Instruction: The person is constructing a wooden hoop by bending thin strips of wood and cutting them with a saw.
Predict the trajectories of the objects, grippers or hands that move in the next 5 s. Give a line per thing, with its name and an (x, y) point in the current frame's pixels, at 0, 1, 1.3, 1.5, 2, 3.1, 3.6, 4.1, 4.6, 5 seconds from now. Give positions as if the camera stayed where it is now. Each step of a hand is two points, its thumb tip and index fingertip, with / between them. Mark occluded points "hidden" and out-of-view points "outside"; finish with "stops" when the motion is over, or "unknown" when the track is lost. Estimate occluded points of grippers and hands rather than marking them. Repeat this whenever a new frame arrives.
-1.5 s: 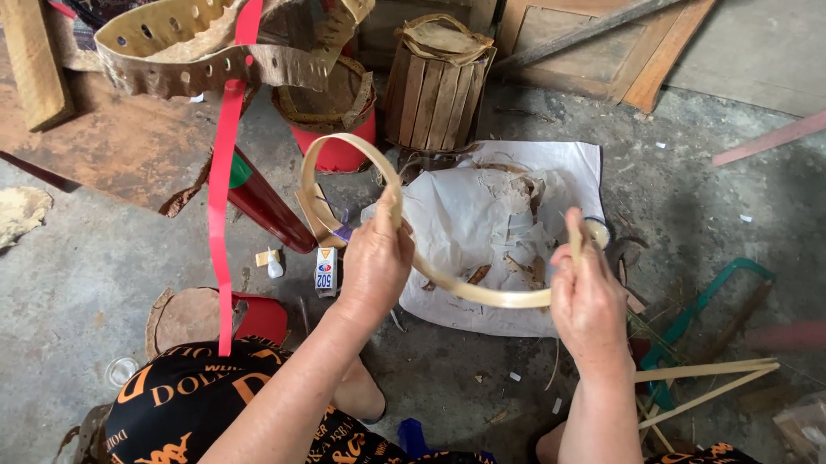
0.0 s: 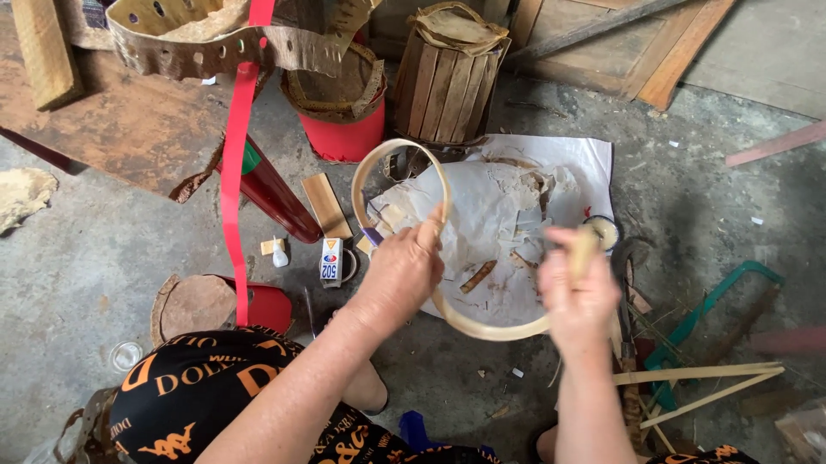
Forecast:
bamboo hoop with purple tie: (400, 193) (456, 240) (429, 223) (400, 213) (499, 292) (515, 330) (492, 291) (479, 281) (406, 255) (386, 263)
long thin bamboo strip: (503, 333) (561, 355) (587, 331) (594, 327) (560, 324) (535, 279) (453, 256) (470, 234) (611, 155) (564, 120)
left hand: (428, 259)/(439, 202) (461, 299)/(488, 271) (447, 250)/(443, 251) (411, 201)/(393, 205) (519, 334)/(514, 320) (499, 315)/(504, 330) (463, 265)/(470, 279) (418, 213)/(468, 259) (426, 286)/(425, 277) (405, 284)/(400, 286)
right hand: (554, 251)/(547, 231) (696, 239)/(676, 217) (775, 274)/(756, 228) outside (699, 240)/(692, 217) (601, 229)/(652, 198) (551, 236)/(550, 233) (550, 244)/(542, 238) (589, 235)/(583, 221) (581, 241)/(558, 223)

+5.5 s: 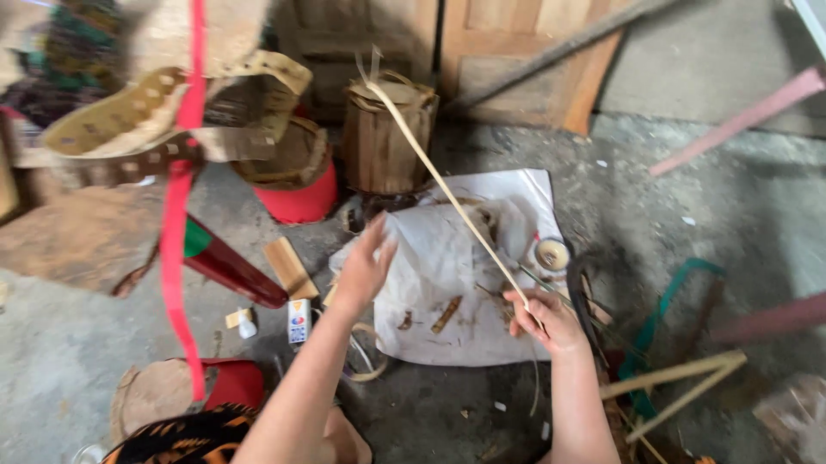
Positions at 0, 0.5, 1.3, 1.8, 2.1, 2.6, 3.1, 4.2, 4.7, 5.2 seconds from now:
long thin bamboo strip: (445, 191) (454, 233) (486, 254) (420, 273) (527, 277) (484, 311) (522, 268) (345, 234) (305, 241) (352, 277)
curved sickle knife with wooden handle: (591, 333) (591, 333) (591, 333) (591, 333) (591, 333) (595, 345) (641, 257) outside (404, 319) (418, 364)
left hand: (394, 240)/(385, 216) (382, 147)/(369, 103) (440, 217)/(470, 179) (527, 300)/(525, 293) (534, 283)/(535, 285) (507, 279)/(515, 293) (520, 270)/(520, 288) (375, 220)/(364, 255) (320, 230)/(347, 277) (369, 273)/(340, 308)
right hand: (530, 303)/(505, 294) (514, 305)/(485, 315) (568, 305)/(567, 294) (626, 285)/(612, 273) (584, 335)/(599, 334) (593, 372)/(600, 359) (631, 303)/(651, 279) (785, 249)/(739, 68) (478, 376)/(486, 302) (448, 394)/(477, 312)

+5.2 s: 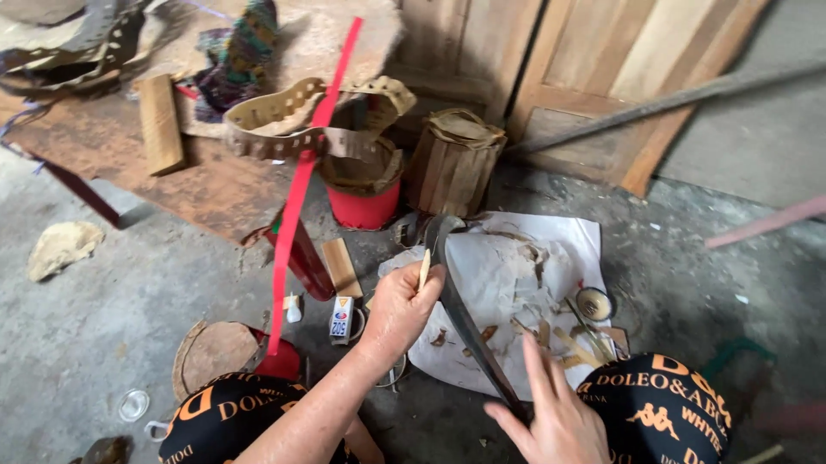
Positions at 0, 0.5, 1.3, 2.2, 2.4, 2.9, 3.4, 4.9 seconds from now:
long thin bamboo strip: (425, 271) (481, 315) (577, 344) (524, 332) (565, 322) (558, 293) (539, 281) (543, 303)
curved sickle knife with wooden handle: (480, 348) (556, 333) (613, 350) (599, 361) (634, 372) (614, 353) (614, 315) (620, 313)
left hand: (439, 271)/(410, 294) (493, 324)/(515, 316) (579, 339)/(577, 360) (581, 354)/(584, 374) (624, 350)/(608, 374) (592, 311)/(590, 340) (579, 293)/(584, 326) (591, 297)/(604, 331)
right hand: (485, 400)/(523, 330) (535, 347)/(542, 295) (595, 396)/(574, 371) (577, 415)/(584, 443) (604, 417)/(608, 454) (588, 392)/(591, 412) (589, 351)/(594, 306) (593, 346)/(604, 380)

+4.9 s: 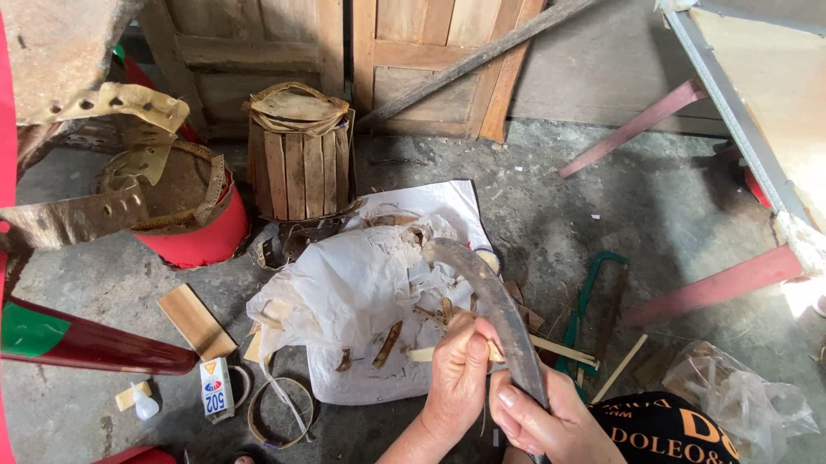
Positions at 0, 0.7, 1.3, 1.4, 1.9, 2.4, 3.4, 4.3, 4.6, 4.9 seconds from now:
long thin bamboo strip: (431, 354) (491, 341) (490, 347) (490, 347) (494, 347) (483, 374) (512, 368) (509, 361) stops
left hand: (480, 339)/(502, 361) (496, 344)/(497, 345) (483, 342)/(495, 342) (484, 342)/(494, 342) (493, 345)/(497, 354) (498, 348)/(502, 358) (506, 360)/(517, 368) (503, 357)/(510, 365) (501, 356)/(513, 360) (499, 358)/(516, 358)
right hand: (495, 386)/(514, 419) (508, 382)/(492, 315) (492, 388)/(504, 408) (492, 385)/(505, 407) (493, 383)/(503, 401) (493, 380)/(475, 367) (502, 388)/(472, 371) (504, 395)/(529, 437) (501, 392)/(507, 415) (498, 392)/(519, 427)

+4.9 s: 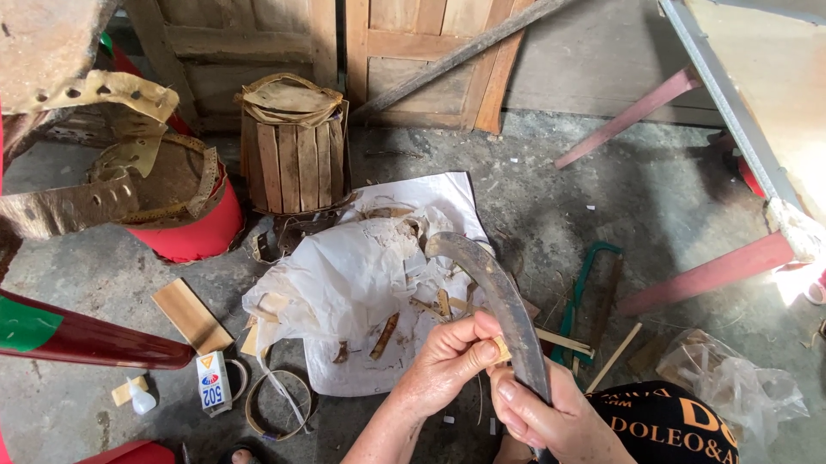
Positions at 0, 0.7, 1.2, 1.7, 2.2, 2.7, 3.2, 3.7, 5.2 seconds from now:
long thin bamboo strip: (501, 349) (503, 364) (500, 353) (499, 352) (499, 353) (500, 350) (503, 355) (498, 358) (421, 315)
left hand: (495, 345)/(512, 346) (497, 352)/(515, 352) (490, 345)/(505, 351) (490, 344)/(497, 354) (489, 345)/(501, 352) (493, 345)/(504, 343) (495, 347)/(504, 355) (487, 351)/(503, 346) (480, 340)/(498, 346)
right hand: (494, 379)/(515, 413) (495, 385)/(476, 327) (495, 394)/(526, 426) (492, 391)/(526, 426) (493, 398)/(526, 430) (492, 390)/(527, 424) (498, 397)/(532, 433) (491, 397)/(527, 432) (483, 399)/(522, 431)

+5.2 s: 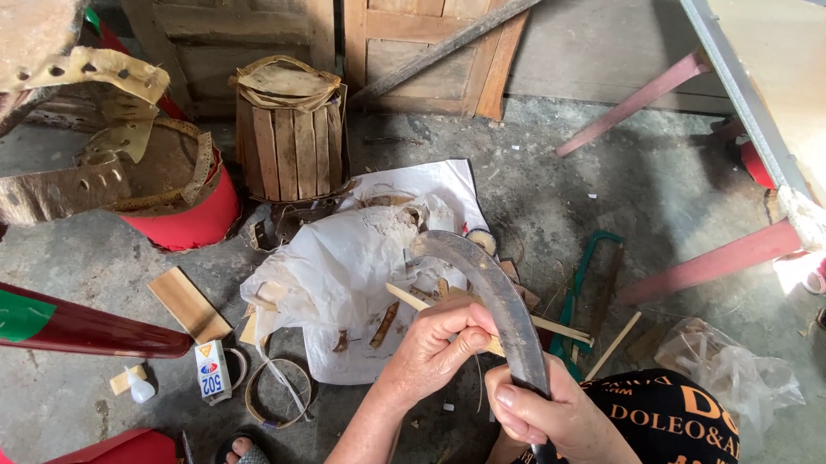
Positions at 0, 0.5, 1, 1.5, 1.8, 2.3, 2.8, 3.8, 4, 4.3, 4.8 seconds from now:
long thin bamboo strip: (423, 305) (414, 306) (419, 310) (371, 284) (408, 261) (438, 258) (467, 275) stops
curved sickle knife with wooden handle: (515, 325) (508, 324) (514, 323) (677, 313) (758, 308) (575, 324) (562, 373) (555, 364) stops
clear plastic bag of wood pieces: (728, 371) (728, 371) (728, 371) (728, 371) (728, 371) (728, 371) (728, 371) (728, 371) (728, 371) (730, 382) (726, 388)
left hand: (485, 332)/(503, 338) (482, 335)/(495, 344) (489, 329)/(502, 338) (464, 305)/(459, 299) (505, 353)/(496, 352) (497, 326)/(506, 328) (463, 352)/(472, 353) (407, 363)/(412, 342) (401, 365)/(398, 345) (394, 364)/(390, 344) (403, 378)/(398, 357)

